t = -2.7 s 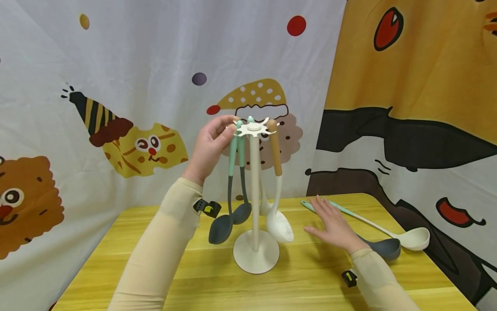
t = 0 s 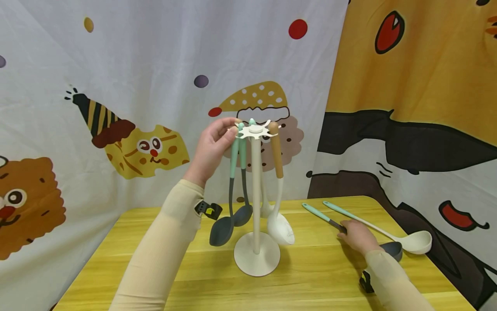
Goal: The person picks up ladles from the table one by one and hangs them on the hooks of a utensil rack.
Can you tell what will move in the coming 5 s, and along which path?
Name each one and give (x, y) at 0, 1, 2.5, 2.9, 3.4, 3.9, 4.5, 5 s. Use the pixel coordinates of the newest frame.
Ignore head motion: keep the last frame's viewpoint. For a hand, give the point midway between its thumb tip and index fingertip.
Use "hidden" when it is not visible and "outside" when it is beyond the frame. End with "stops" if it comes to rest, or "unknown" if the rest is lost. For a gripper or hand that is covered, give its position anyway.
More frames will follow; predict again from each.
dark gray ladle with mint handle: (346, 231) (341, 233) (328, 218) (327, 213) (323, 206) (321, 199) (316, 194) (311, 192)
right hand: (342, 231) (343, 235) (329, 222) (328, 218) (324, 208) (324, 203) (318, 200) (313, 197)

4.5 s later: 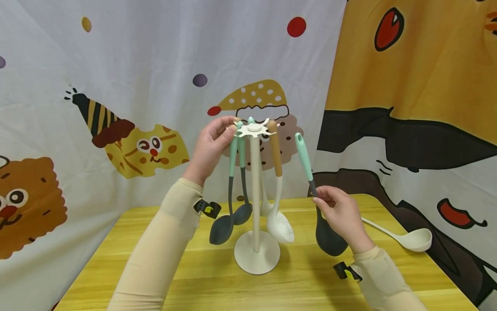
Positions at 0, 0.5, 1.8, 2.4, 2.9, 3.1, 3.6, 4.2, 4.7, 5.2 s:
dark gray ladle with mint handle: (315, 193) (310, 190) (290, 194) (282, 197) stops
right hand: (317, 198) (312, 196) (289, 202) (282, 204) (280, 201) (280, 201) (279, 201) (282, 201) (285, 200) (289, 202)

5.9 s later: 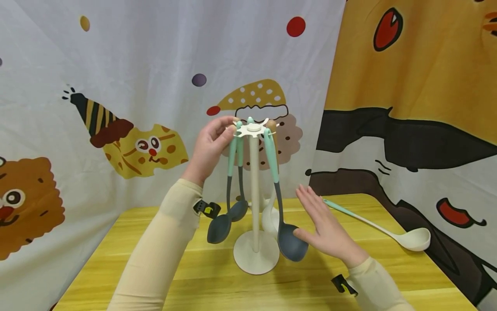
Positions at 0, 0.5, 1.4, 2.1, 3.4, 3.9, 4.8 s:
right hand: (296, 211) (306, 212) (326, 214) (335, 215) (354, 219) (361, 223) (367, 225)

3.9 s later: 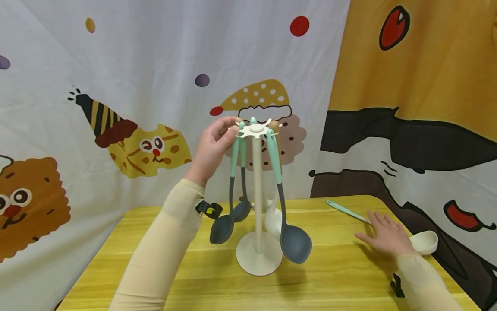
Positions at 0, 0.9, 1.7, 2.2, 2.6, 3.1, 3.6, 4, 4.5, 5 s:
white ladle with mint handle: (382, 228) (382, 228) (379, 228) (378, 233) (378, 235) (376, 238) (373, 231) (366, 225) (357, 218) (352, 212)
right hand: (366, 225) (372, 227) (374, 232) (378, 235) (379, 238) (376, 239) (373, 232) (365, 226) (358, 220) (354, 216)

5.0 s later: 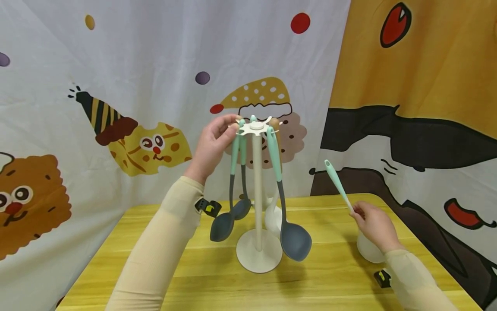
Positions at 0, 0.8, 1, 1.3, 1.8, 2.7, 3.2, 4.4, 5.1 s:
white ladle with mint handle: (352, 210) (341, 199) (340, 196) (337, 192) (332, 191) (312, 190) (304, 193) (274, 202) (266, 205)
right hand: (354, 214) (343, 205) (342, 203) (340, 199) (333, 199) (313, 200) (304, 204) (273, 215) (268, 217)

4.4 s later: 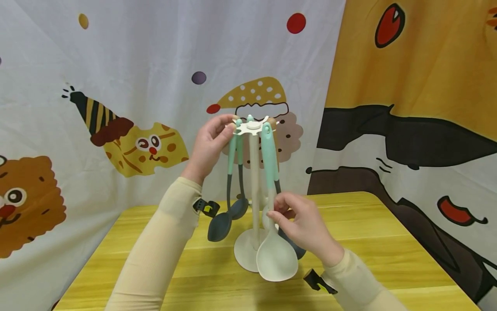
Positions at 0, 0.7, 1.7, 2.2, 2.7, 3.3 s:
white ladle with mint handle: (272, 201) (264, 204) (256, 195) stops
right hand: (271, 215) (266, 216) (264, 215) (271, 212) (284, 211) (294, 210)

